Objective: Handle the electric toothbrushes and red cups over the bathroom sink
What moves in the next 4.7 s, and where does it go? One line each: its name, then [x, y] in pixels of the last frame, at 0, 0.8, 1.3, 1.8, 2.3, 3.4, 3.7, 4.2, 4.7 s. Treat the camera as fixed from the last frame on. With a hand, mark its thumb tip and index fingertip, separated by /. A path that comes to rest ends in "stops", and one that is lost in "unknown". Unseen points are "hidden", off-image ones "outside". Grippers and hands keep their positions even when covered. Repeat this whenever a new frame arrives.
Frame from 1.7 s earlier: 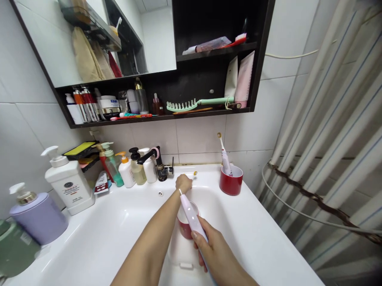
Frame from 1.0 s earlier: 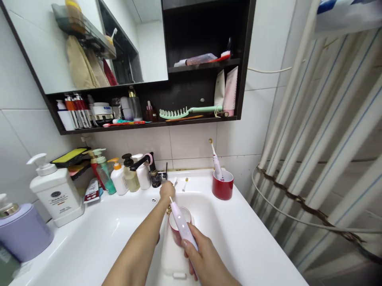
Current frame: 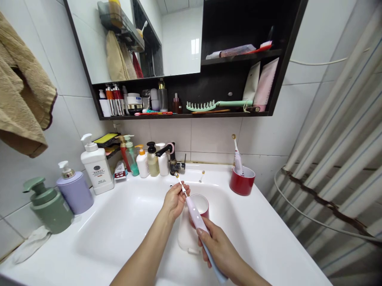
pink and blue electric toothbrush: [202, 231] [202, 231] [204, 228] [205, 226] [204, 228] [202, 187] [214, 165] [217, 158] [219, 158]
red cup with gold handle: [201, 211] [201, 211] [201, 211] [201, 211] [201, 211] [206, 210] [217, 185] [220, 177] [217, 175]
white toothbrush head: [180, 181] [179, 181] [183, 180] [187, 180] [189, 177] [206, 161] [217, 141] [218, 138] [220, 138]
left hand: [182, 185]/[182, 183] [185, 186]/[184, 186] [192, 187]/[191, 191] [194, 187]/[196, 193] [196, 188]/[199, 193] [202, 209]/[203, 207] [215, 185]/[216, 184] [218, 174]/[221, 170] [212, 165]/[207, 154]
right hand: [198, 228]/[193, 221] [199, 228]/[193, 222] [201, 227]/[196, 219] [202, 223]/[197, 215] [200, 222]/[195, 217] [200, 185]/[200, 190] [212, 167]/[212, 166] [215, 159]/[216, 158] [224, 157]/[225, 147]

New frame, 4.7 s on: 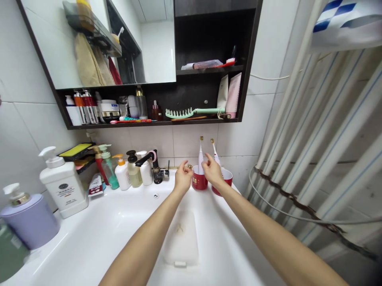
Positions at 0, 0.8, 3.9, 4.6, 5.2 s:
cartoon-print electric toothbrush: [217, 160] [217, 160] [189, 212] [196, 215] [186, 231]
red cup with gold handle: [225, 180] [225, 180] [173, 214] [186, 223] [186, 223]
white toothbrush head: [213, 145] [213, 145] hidden hidden [161, 184]
left hand: [193, 171]/[188, 160] [192, 160]/[207, 186] unknown
right hand: [203, 161]/[204, 152] [228, 163]/[220, 185] [198, 229]/[192, 223] [199, 220]/[196, 206] [189, 227]/[187, 241]

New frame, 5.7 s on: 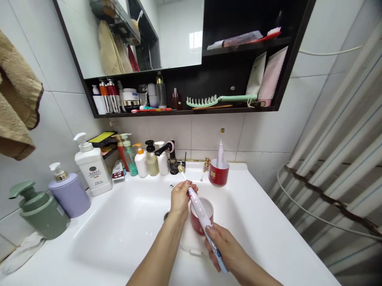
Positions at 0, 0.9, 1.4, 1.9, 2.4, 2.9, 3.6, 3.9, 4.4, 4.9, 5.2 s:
cartoon-print electric toothbrush: [205, 225] [212, 218] [213, 213] [216, 216] [202, 231] [204, 231] stops
white toothbrush head: [202, 176] [202, 176] [202, 176] [194, 168] [179, 177] [183, 175] [185, 175] stops
white toothbrush head: [183, 173] [185, 171] [195, 169] [193, 171] stops
left hand: [190, 180]/[191, 183] [188, 178]/[189, 180] [197, 174]/[194, 175] [196, 176]/[195, 177] [186, 183]/[184, 186] [187, 183]/[189, 185] [191, 185]/[194, 190] [193, 185]/[196, 192] [193, 184]/[196, 193] [194, 185]/[197, 193] [191, 183]/[196, 191]
right hand: [207, 223]/[206, 237] [213, 218]/[213, 232] [215, 217]/[215, 230] [217, 217]/[216, 230] [204, 229]/[203, 246] [206, 228]/[202, 243] [206, 229]/[205, 243] [206, 228]/[205, 242] [208, 226]/[203, 239] [206, 227]/[203, 240] [208, 227]/[202, 237]

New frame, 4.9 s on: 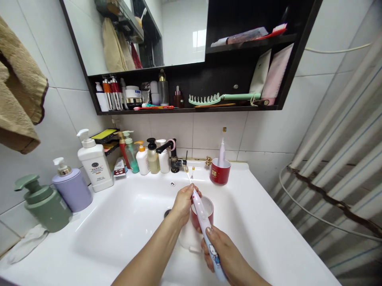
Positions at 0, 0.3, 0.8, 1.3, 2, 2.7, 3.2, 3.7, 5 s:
pink and blue electric toothbrush: [222, 156] [222, 156] [222, 156] [222, 156] [222, 156] [222, 156] [222, 156] [222, 156] [204, 200]
cartoon-print electric toothbrush: [206, 229] [207, 227] [205, 230] [205, 229] [206, 229] [205, 186] [207, 198] [255, 168] [246, 159]
red cup with gold handle: [220, 172] [220, 172] [220, 172] [220, 172] [220, 172] [220, 172] [220, 172] [220, 172] [206, 223]
red cup with gold handle: [204, 214] [204, 214] [204, 214] [204, 214] [204, 214] [205, 222] [210, 227] [254, 194] [244, 177]
white toothbrush head: [224, 133] [224, 133] [224, 133] [224, 133] [224, 133] [224, 133] [224, 133] [224, 133] [204, 166]
white toothbrush head: [188, 174] [187, 173] [187, 173] [187, 174] [190, 172] [211, 153] [208, 169] [261, 141] [248, 136]
left hand: [195, 182]/[198, 191] [192, 180]/[197, 189] [194, 181]/[197, 191] [194, 182]/[198, 190] [196, 182]/[201, 190] [200, 218]/[205, 211] [205, 226]/[207, 226] [252, 192]/[253, 192] [202, 226]/[207, 224]
right hand: [206, 224]/[203, 237] [208, 224]/[202, 234] [207, 225]/[199, 235] [205, 224]/[200, 233] [206, 226]/[199, 231] [202, 186]/[201, 187] [204, 194]/[203, 202] [250, 167]/[248, 172] [202, 196]/[203, 198]

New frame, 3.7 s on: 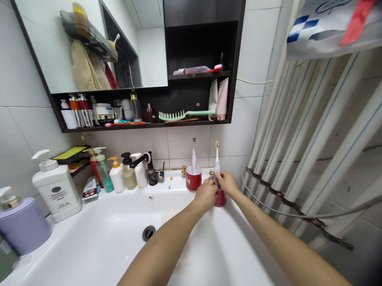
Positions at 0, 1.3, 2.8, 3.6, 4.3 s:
pink and blue electric toothbrush: [194, 164] [178, 209] [167, 226] [165, 229] [167, 230]
cartoon-print electric toothbrush: [217, 172] [211, 164] stops
red cup with gold handle: [193, 179] [181, 231] [175, 222] stops
red cup with gold handle: [219, 195] [212, 180] stops
white toothbrush head: [194, 144] [176, 175] [147, 187] [145, 189] [145, 191]
white toothbrush head: [217, 149] [211, 145] stops
left hand: [216, 193]/[218, 193] [175, 235]/[180, 232] [152, 194]/[154, 193] [150, 194]/[151, 194] [149, 196]/[151, 195]
right hand: [214, 172]/[214, 176] [175, 204]/[176, 207] [169, 235]/[170, 242] [168, 234]/[170, 244] [169, 236]/[172, 245]

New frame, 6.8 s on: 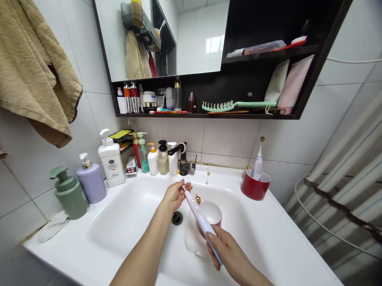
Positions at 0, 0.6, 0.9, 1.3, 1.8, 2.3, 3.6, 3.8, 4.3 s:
pink and blue electric toothbrush: [202, 222] [204, 224] [205, 225] [207, 223] [207, 223] [207, 223] [216, 194] [213, 201] [229, 175]
red cup with gold handle: [211, 218] [211, 218] [211, 218] [211, 218] [211, 218] [211, 218] [210, 227] [212, 229] [228, 198]
white toothbrush head: [180, 177] [183, 176] [184, 177] [186, 177] [188, 177] [192, 173] [225, 155] [215, 166] [234, 149]
left hand: [184, 180]/[184, 182] [188, 182]/[187, 184] [190, 183]/[189, 186] [193, 184]/[192, 187] [194, 184]/[194, 187] [198, 182]/[199, 185] [207, 208]/[209, 202] [206, 228]/[214, 226] [227, 196]/[230, 199]
right hand: [206, 230]/[207, 241] [206, 230]/[205, 239] [206, 228]/[204, 236] [207, 228]/[207, 237] [207, 227]/[207, 235] [206, 229]/[204, 231] [213, 190]/[212, 188] [211, 197]/[209, 201] [226, 176]/[225, 178]

